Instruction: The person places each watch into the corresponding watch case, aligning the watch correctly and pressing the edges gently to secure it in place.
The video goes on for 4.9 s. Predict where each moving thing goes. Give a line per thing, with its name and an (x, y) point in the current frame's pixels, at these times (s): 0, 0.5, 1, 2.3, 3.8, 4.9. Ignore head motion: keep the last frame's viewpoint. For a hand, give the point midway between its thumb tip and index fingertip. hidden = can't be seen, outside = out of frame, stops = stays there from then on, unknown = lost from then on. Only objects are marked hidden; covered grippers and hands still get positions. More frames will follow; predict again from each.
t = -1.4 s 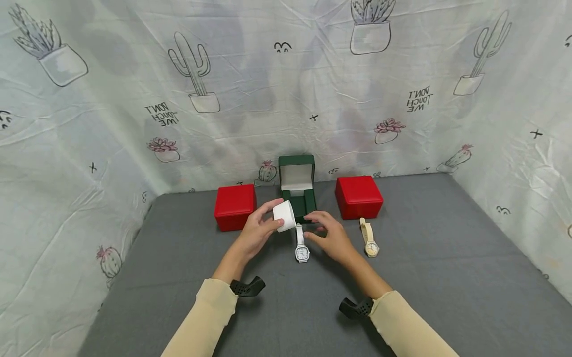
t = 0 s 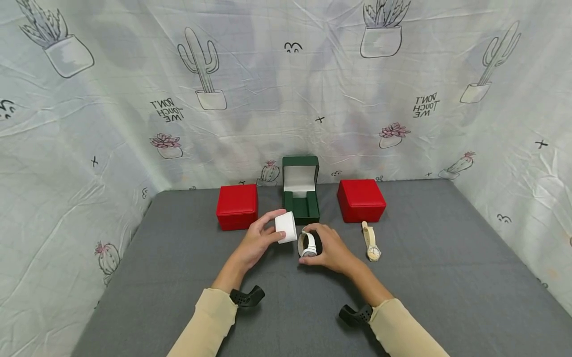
white watch cushion: (286, 227) (294, 235) (295, 240) (294, 236) (284, 224) (298, 234)
white wristwatch: (308, 246) (313, 242) (312, 243) (306, 237) (291, 221) (299, 231)
left hand: (282, 223) (289, 230) (290, 234) (291, 231) (280, 217) (292, 226)
right hand: (299, 246) (302, 243) (302, 242) (305, 229) (295, 234) (294, 226)

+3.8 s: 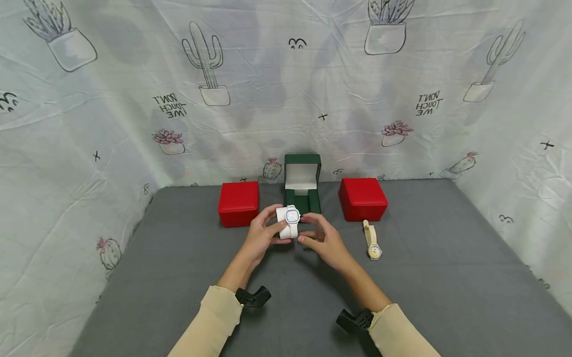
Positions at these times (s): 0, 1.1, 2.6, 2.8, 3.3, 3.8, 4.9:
white watch cushion: (286, 222) (300, 231) (308, 223) (307, 220) (303, 203) stops
white wristwatch: (293, 219) (301, 228) (309, 220) (308, 217) (304, 200) stops
left hand: (282, 215) (294, 224) (304, 223) (303, 218) (298, 200) stops
right hand: (297, 231) (296, 224) (305, 218) (306, 215) (312, 206) stops

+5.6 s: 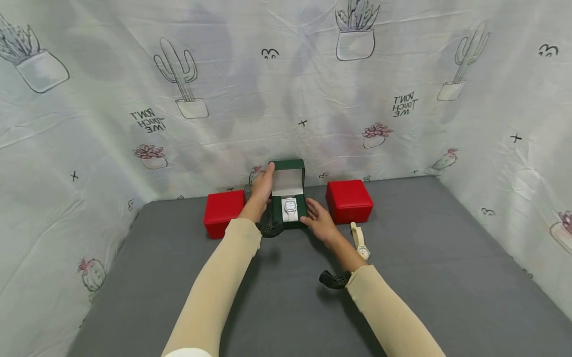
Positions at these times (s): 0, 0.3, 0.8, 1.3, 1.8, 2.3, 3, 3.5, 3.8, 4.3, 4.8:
green watch box: (289, 194) (288, 196) (289, 202) stops
left hand: (266, 168) (269, 172) (270, 187) (274, 199) (275, 194) (304, 183) (338, 194) (335, 200) (333, 200) (332, 191) (328, 182)
right hand: (302, 209) (302, 208) (303, 204) (302, 202) (305, 198) (330, 184) (364, 192) (364, 199) (364, 202) stops

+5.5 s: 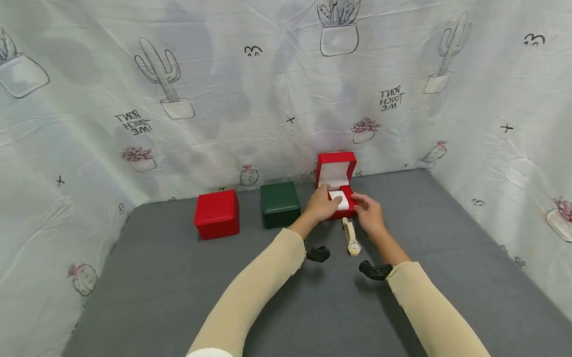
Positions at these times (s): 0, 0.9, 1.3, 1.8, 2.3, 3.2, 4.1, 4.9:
white watch cushion: (339, 200) (340, 200) (340, 200) (341, 196) (340, 190) (339, 215) (323, 207) (327, 212)
cream and gold wristwatch: (352, 241) (352, 241) (353, 240) (358, 233) (359, 225) (355, 211) (338, 207) (339, 212)
left hand: (332, 191) (334, 200) (335, 199) (339, 197) (339, 191) (339, 212) (321, 204) (326, 211)
right hand: (353, 200) (354, 225) (350, 235) (355, 225) (356, 213) (348, 199) (340, 220) (341, 227)

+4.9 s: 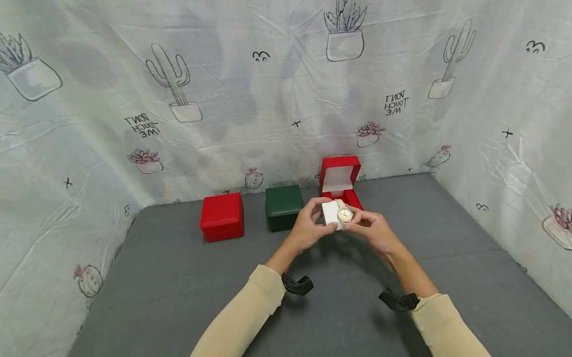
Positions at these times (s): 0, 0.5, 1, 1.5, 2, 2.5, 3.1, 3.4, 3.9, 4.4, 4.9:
white watch cushion: (333, 214) (330, 217) (329, 219) (331, 220) (337, 221) (335, 223) (337, 228) (340, 230) (340, 233) (341, 229) (345, 226)
cream and gold wristwatch: (344, 214) (338, 215) (335, 221) (337, 221) (343, 222) (338, 223) (339, 226) (344, 229) (343, 232) (342, 225) (346, 222)
left hand: (331, 214) (327, 214) (328, 216) (326, 215) (329, 218) (328, 220) (332, 225) (335, 229) (336, 232) (334, 225) (339, 223)
right hand: (347, 229) (341, 217) (336, 220) (335, 221) (342, 221) (334, 223) (336, 224) (338, 224) (338, 227) (339, 224) (343, 221)

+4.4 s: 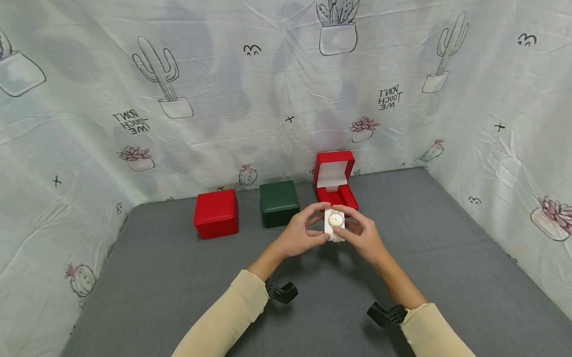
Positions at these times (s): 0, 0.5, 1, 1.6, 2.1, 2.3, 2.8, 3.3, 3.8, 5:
red watch box: (335, 183) (335, 183) (335, 183) (335, 183) (335, 183) (335, 183) (335, 183) (337, 184) (338, 185) (339, 196)
white watch cushion: (334, 225) (338, 222) (339, 200) (340, 197) (339, 198) (339, 200) (339, 200) (339, 200) (339, 200) hidden
cream and gold wristwatch: (335, 221) (340, 218) (340, 196) (342, 193) (339, 194) (340, 196) (340, 197) (341, 197) (341, 197) hidden
left hand: (327, 221) (332, 219) (335, 197) (336, 192) (335, 195) (336, 196) (335, 198) (324, 179) (318, 165) (325, 184)
right hand: (332, 221) (337, 218) (347, 199) (348, 192) (345, 193) (346, 195) (348, 199) (348, 199) (349, 202) (361, 191)

